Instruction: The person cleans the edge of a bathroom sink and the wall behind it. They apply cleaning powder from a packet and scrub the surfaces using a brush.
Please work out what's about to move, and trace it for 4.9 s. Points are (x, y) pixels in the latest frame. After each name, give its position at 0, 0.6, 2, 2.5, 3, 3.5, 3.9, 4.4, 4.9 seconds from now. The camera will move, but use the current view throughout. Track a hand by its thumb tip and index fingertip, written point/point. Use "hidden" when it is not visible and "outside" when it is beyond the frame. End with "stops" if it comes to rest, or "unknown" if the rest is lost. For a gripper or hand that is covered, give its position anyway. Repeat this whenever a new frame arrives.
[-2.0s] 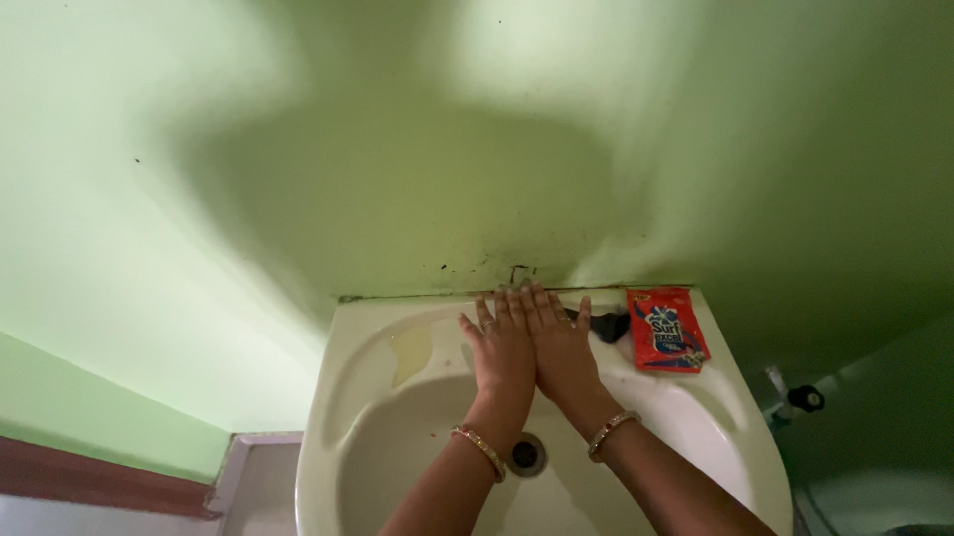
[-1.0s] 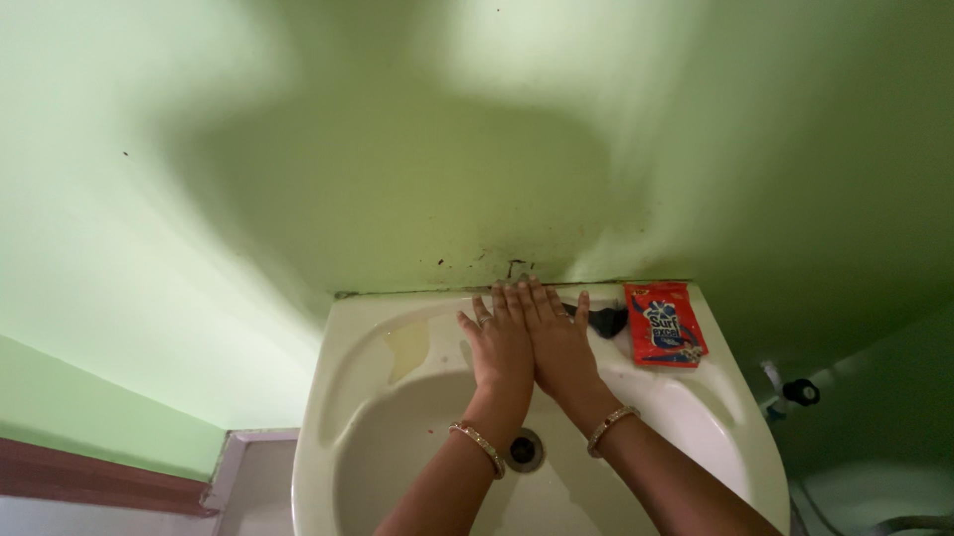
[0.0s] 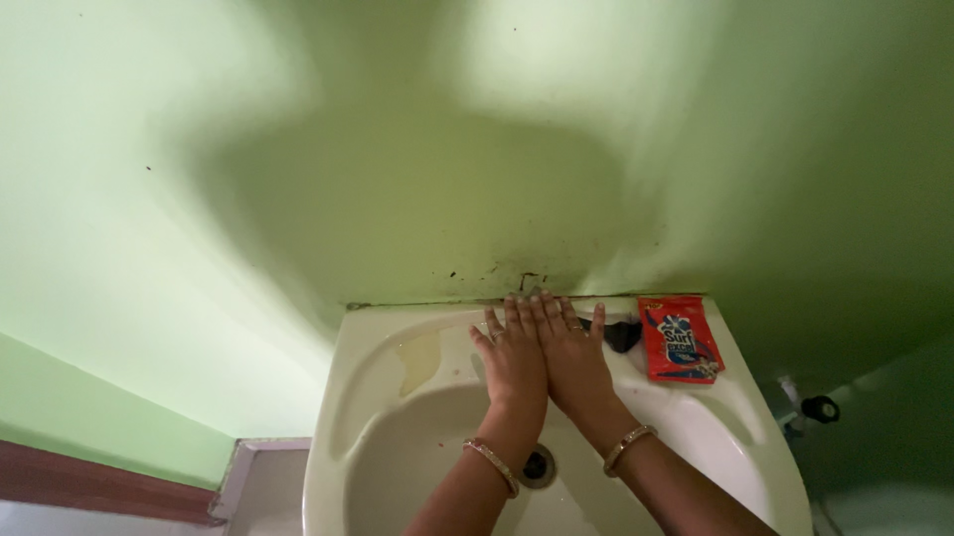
left hand: (528, 347)/(519, 297) (528, 359)/(521, 300) (535, 314)/(543, 295) (548, 329)/(530, 295) (496, 345)/(504, 332) (520, 356)/(549, 362) (512, 352)/(517, 338) (510, 358)/(540, 352) (510, 334)/(501, 322)
right hand: (538, 346)/(535, 299) (541, 348)/(536, 300) (562, 361)/(541, 366) (561, 370)/(549, 374) (533, 385)/(530, 395) (569, 361)/(548, 365) (554, 370)/(540, 372) (586, 303)/(563, 307) (556, 359)/(543, 362)

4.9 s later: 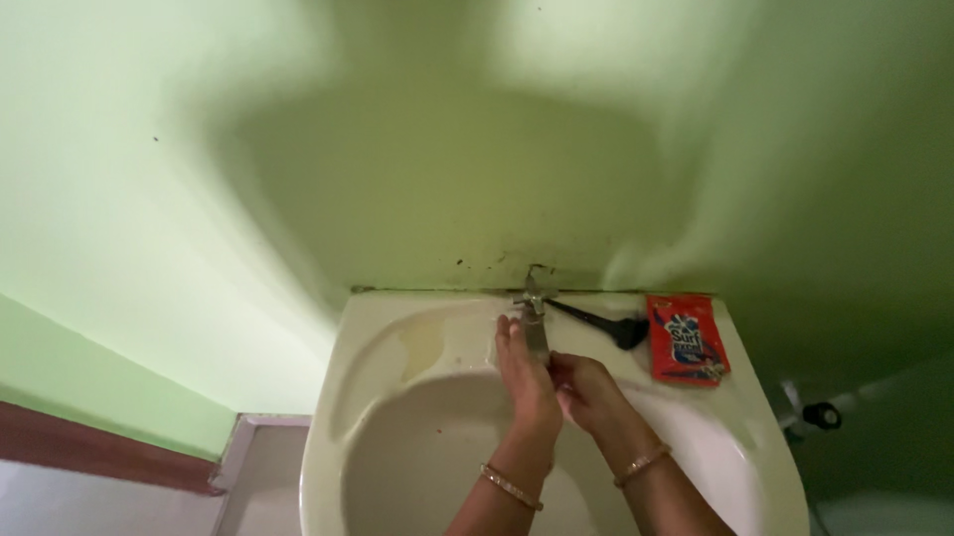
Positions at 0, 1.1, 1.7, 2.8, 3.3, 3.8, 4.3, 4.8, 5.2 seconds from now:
red detergent packet: (684, 338) (684, 338) (698, 330) (610, 330) (672, 289) (659, 293) (657, 300) (648, 275) (664, 271)
left hand: (514, 329)/(504, 317) (559, 306)/(547, 310) (562, 316)/(554, 285) (595, 290)/(598, 294) (554, 312)/(565, 277) (564, 310)/(554, 277) stops
right hand: (555, 358)/(543, 361) (651, 375)/(634, 355) (699, 392)/(710, 366) (641, 344)/(611, 352) (687, 314)/(696, 292) (680, 314)/(689, 300) (687, 317)/(693, 303) (677, 294)/(682, 283) (691, 288)/(695, 280)

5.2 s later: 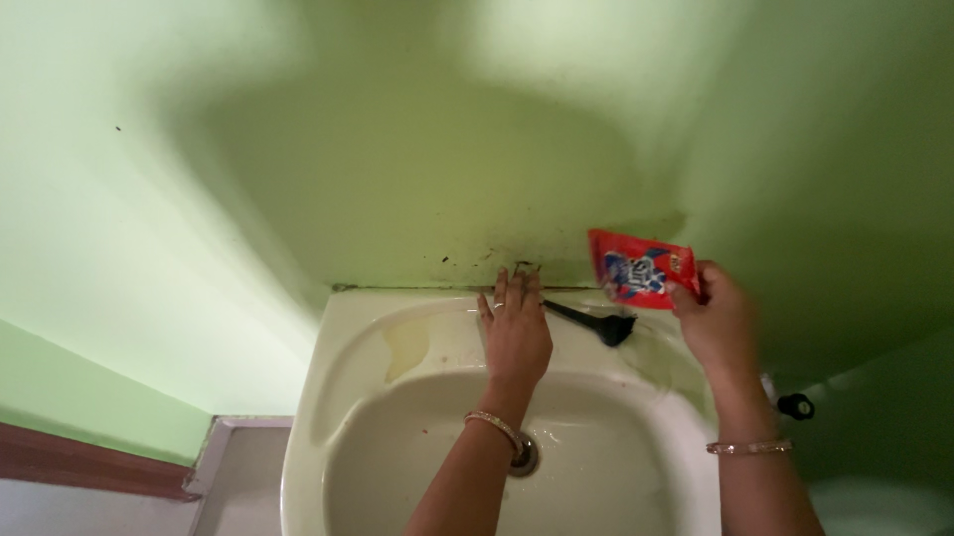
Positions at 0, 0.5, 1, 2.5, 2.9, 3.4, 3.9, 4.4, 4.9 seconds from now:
red detergent packet: (642, 271) (714, 285) (708, 264) (482, 265) (455, 276) (447, 274) (421, 269) (371, 287) (419, 275)
left hand: (539, 307)/(532, 275) (533, 311)/(531, 274) (529, 314)/(531, 273) (448, 265)/(442, 253) (415, 281)/(404, 264) (428, 291)/(426, 282) (412, 287)/(402, 281) (358, 303)/(352, 296) (351, 318)/(343, 296)
right hand: (670, 285)/(673, 276) (744, 292)/(755, 285) (744, 273)/(750, 263) (510, 271)/(503, 258) (491, 263)/(481, 252) (463, 289)/(459, 254) (439, 280)/(444, 265) (387, 292)/(395, 287) (435, 280)/(444, 265)

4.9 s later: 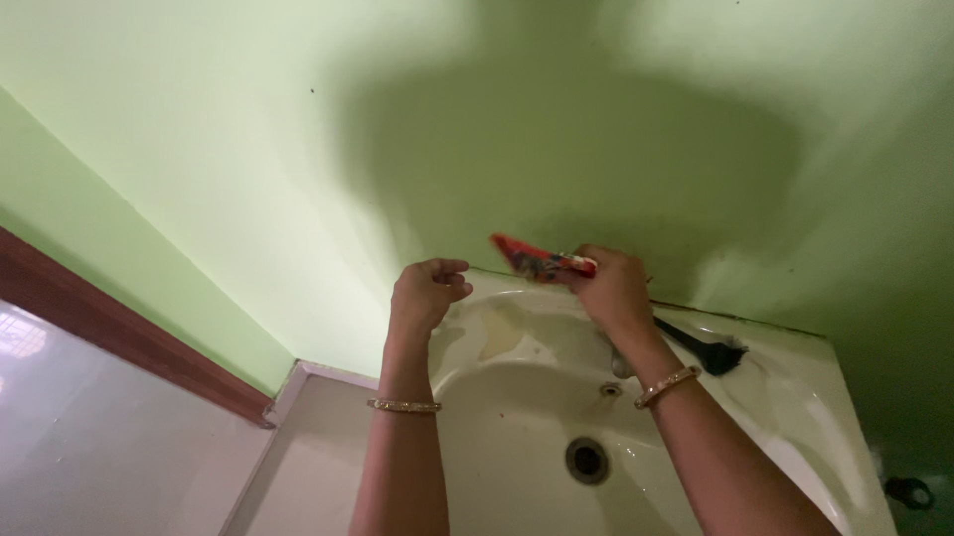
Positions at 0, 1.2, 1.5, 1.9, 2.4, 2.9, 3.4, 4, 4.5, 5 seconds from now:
red detergent packet: (543, 262) (617, 278) (584, 308) (602, 409) (774, 392) (645, 337) (647, 287) (499, 266) (485, 254) (478, 238)
left hand: (467, 290)/(461, 268) (541, 317)/(544, 300) (527, 308)/(526, 295) (478, 290)/(479, 270) (533, 305)/(534, 285) (582, 322)/(588, 322) (588, 288)/(591, 286) (472, 229)/(474, 227) (458, 220)/(461, 214) (525, 243)/(518, 235)
right hand: (558, 270)/(568, 258) (639, 294)/(647, 280) (605, 320)/(599, 305) (631, 423)/(620, 407) (805, 409)/(813, 392) (665, 354)/(651, 327) (655, 304)/(642, 295) (646, 310)/(628, 308) (725, 308)/(718, 302) (683, 344)/(681, 327)

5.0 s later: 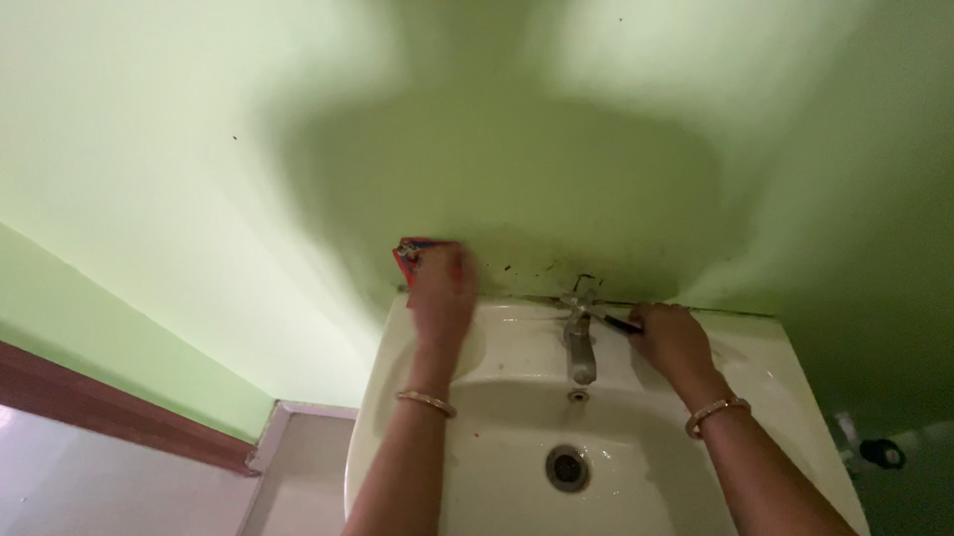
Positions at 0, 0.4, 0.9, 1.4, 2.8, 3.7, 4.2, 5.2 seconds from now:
black long-handled brush: (632, 328) (669, 325) (661, 333) (617, 339) (722, 316) (762, 318) (732, 359) (728, 358)
left hand: (469, 261)/(463, 254) (583, 319)/(588, 301) (574, 327)/(581, 310) (578, 321)/(572, 300) (565, 318)/(579, 304) (572, 319)/(575, 312) stops
right hand: (637, 340)/(635, 323) (669, 317)/(662, 319) (652, 332)/(654, 333) (614, 341)/(615, 335) (712, 313)/(726, 316) (747, 318)/(755, 321) (724, 360)/(739, 362) (716, 352)/(732, 365)

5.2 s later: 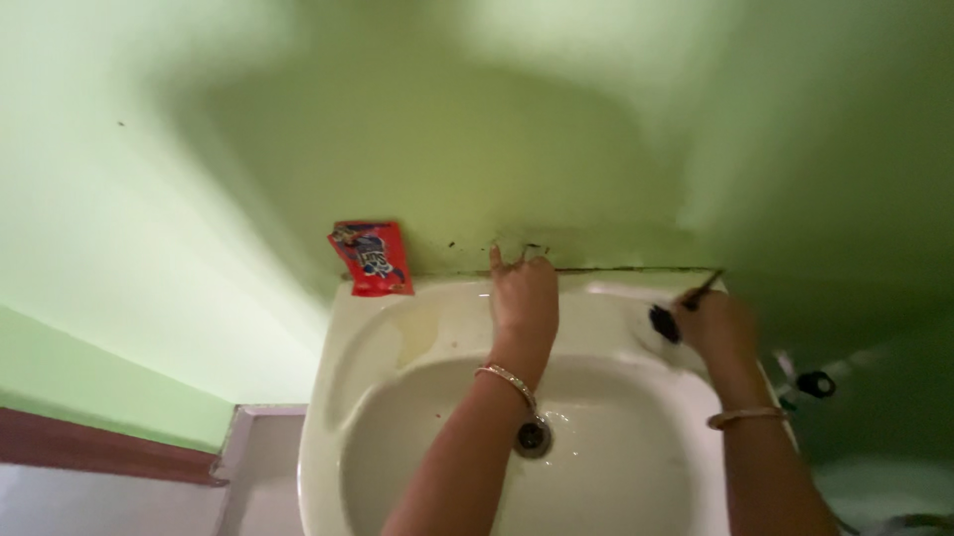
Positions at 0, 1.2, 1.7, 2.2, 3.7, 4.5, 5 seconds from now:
black long-handled brush: (681, 308) (653, 307) (620, 310) (578, 304) (607, 318) (701, 310) (685, 288)
left hand: (534, 292)/(532, 287) (538, 300)/(529, 261) (534, 303)/(522, 260) (527, 295)/(517, 269) (520, 303)/(525, 274) (530, 308)/(529, 281) (526, 308)/(530, 286)
right hand: (670, 304)/(687, 315) (642, 306)/(645, 307) (614, 310)/(614, 305) (569, 311)/(570, 311) (602, 321)/(609, 324) (689, 308)/(698, 318) (674, 284)/(684, 284)

